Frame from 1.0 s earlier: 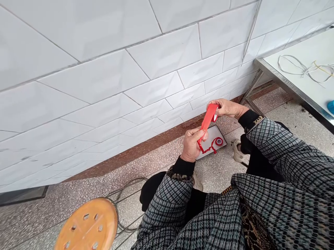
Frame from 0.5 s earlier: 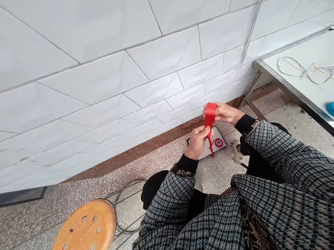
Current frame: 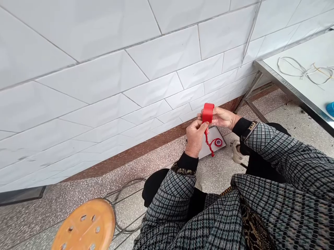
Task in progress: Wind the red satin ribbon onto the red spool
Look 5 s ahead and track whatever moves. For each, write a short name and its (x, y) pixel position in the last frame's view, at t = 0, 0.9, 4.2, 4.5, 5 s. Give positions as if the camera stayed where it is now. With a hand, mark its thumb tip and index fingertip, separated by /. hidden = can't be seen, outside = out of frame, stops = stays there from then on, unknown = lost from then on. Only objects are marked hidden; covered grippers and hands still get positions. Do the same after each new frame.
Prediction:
red ribbon spool: (208, 112) (200, 115) (246, 22) (207, 68) (197, 101)
loose red satin ribbon: (207, 135) (200, 141) (238, 108) (217, 114) (197, 130)
left hand: (209, 120)/(205, 128) (204, 122)/(201, 114) (199, 132)/(196, 136) (215, 84)/(226, 92) (195, 108)/(196, 115)
right hand: (207, 114)/(204, 114) (201, 116)/(196, 112) (250, 21)/(231, 2) (209, 67)/(194, 66) (200, 102)/(192, 104)

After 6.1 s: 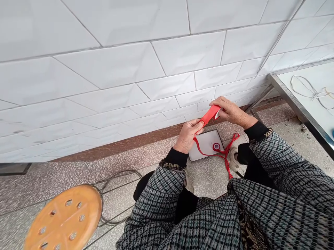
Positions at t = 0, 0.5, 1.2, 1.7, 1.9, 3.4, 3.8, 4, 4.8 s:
red ribbon spool: (214, 112) (215, 112) (213, 109) (211, 111) (209, 113) (205, 118) (211, 116) (214, 112) (210, 114)
loose red satin ribbon: (197, 142) (197, 142) (204, 143) (204, 143) (203, 145) (199, 149) (199, 149) (202, 146) (204, 144)
left hand: (206, 122)/(206, 125) (205, 121)/(206, 127) (211, 121)/(212, 124) (212, 120)/(213, 126) (213, 120)/(212, 125) (209, 126)/(205, 119) (206, 125)/(201, 126) (205, 126)/(199, 128) (202, 120)/(198, 126)
right hand: (220, 112)/(208, 106) (218, 115)/(209, 105) (214, 112)/(211, 106) (209, 113)/(205, 112) (207, 115)/(202, 115) (206, 122)/(199, 111) (213, 120)/(206, 112) (215, 116)/(209, 108) (210, 117)/(208, 113)

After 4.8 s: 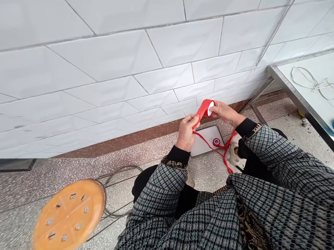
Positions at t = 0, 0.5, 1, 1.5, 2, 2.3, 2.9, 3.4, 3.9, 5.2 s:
red ribbon spool: (208, 108) (205, 110) (205, 111) (203, 112) (207, 112) (207, 111) (207, 110) (204, 112) (203, 111) (179, 134)
loose red satin ribbon: (202, 138) (202, 140) (205, 140) (205, 140) (205, 142) (208, 141) (208, 141) (207, 145) (210, 146) (205, 137)
left hand: (200, 114)/(196, 120) (206, 116)/(203, 121) (207, 115)/(202, 110) (205, 119)/(202, 112) (204, 120)/(201, 119) (205, 120)/(197, 123) (204, 120)/(194, 125) (205, 117)/(200, 114) (205, 116)/(202, 111) (182, 138)/(179, 137)
right hand: (209, 111)/(207, 107) (204, 113)/(205, 111) (203, 112)/(203, 111) (202, 114)/(199, 113) (209, 114)/(203, 109) (210, 114)/(202, 106) (210, 112)/(202, 105) (207, 114)/(201, 107) (205, 113)/(199, 106) unknown

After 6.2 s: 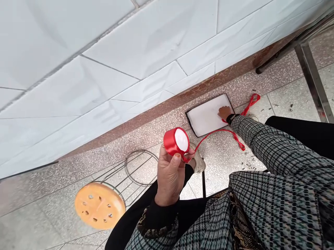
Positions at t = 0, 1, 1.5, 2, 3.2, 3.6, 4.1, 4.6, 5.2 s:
red ribbon spool: (176, 142) (182, 141) (182, 136) (181, 137) (161, 116) (196, 121) (163, 112) (193, 117) (207, 116)
red ribbon spool: (225, 119) (228, 119) (228, 119) hidden (191, 100) (176, 97) (190, 77) hidden outside
loose red satin ribbon: (215, 131) (218, 130) (222, 135) (218, 134) (207, 167) (214, 182) (214, 172) (245, 117) (213, 109)
left hand: (182, 153)/(177, 142) (187, 150)/(183, 142) (189, 148)/(183, 139) (186, 149)/(181, 140) (159, 185)/(143, 137) (206, 182)/(190, 156) (176, 181)/(154, 140) (195, 121)/(192, 119) (205, 121)/(205, 116)

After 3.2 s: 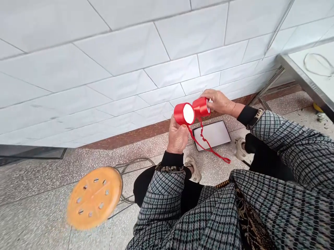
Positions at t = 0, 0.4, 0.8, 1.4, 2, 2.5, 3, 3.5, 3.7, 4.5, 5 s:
red ribbon spool: (184, 114) (202, 121) (187, 111) (196, 138) (207, 140) (206, 137) (211, 138) stops
red ribbon spool: (201, 107) (196, 103) (203, 96) (283, 68) (250, 92) (245, 96) (232, 100) (223, 102) (219, 101) (215, 110) (213, 111)
loose red satin ribbon: (205, 142) (209, 150) (209, 142) (232, 126) (212, 113) (215, 118) (220, 130) (223, 134) (223, 138) (218, 148) (218, 147)
left hand: (186, 125)/(181, 111) (205, 134)/(199, 122) (194, 123)/(186, 111) (198, 139)/(196, 137) (206, 143)/(206, 138) (204, 133)/(204, 130) (233, 92)/(223, 104) (225, 105)/(218, 112) (221, 105)/(214, 105) (218, 114)/(209, 102) (217, 114)/(208, 103)
right hand: (204, 103)/(197, 102) (203, 100)/(196, 94) (208, 93)/(204, 89) (277, 69)/(274, 61) (257, 89)/(242, 78) (247, 93)/(240, 86) (236, 96)/(231, 93) (227, 98)/(220, 93) (223, 98)/(216, 93) (220, 97)/(218, 90) (216, 100)/(218, 99)

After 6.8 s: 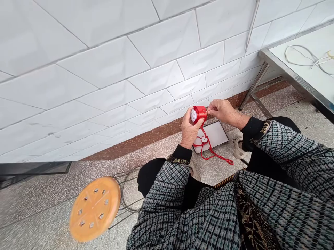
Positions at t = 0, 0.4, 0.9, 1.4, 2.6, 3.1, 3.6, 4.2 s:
red ribbon spool: (198, 115) (199, 114) (200, 115) (200, 115) (206, 115) (216, 123) (223, 142) (223, 140)
left hand: (203, 118)/(194, 107) (202, 119)/(193, 104) (202, 120)/(199, 108) (202, 120)/(199, 110) (208, 118)/(201, 106) unknown
right hand: (209, 112)/(209, 113) (205, 115)/(208, 114) (207, 116)/(208, 114) (207, 117)/(209, 113) (207, 124)/(200, 113) (217, 127)/(213, 119) (225, 144)/(223, 140) (224, 141)/(221, 136)

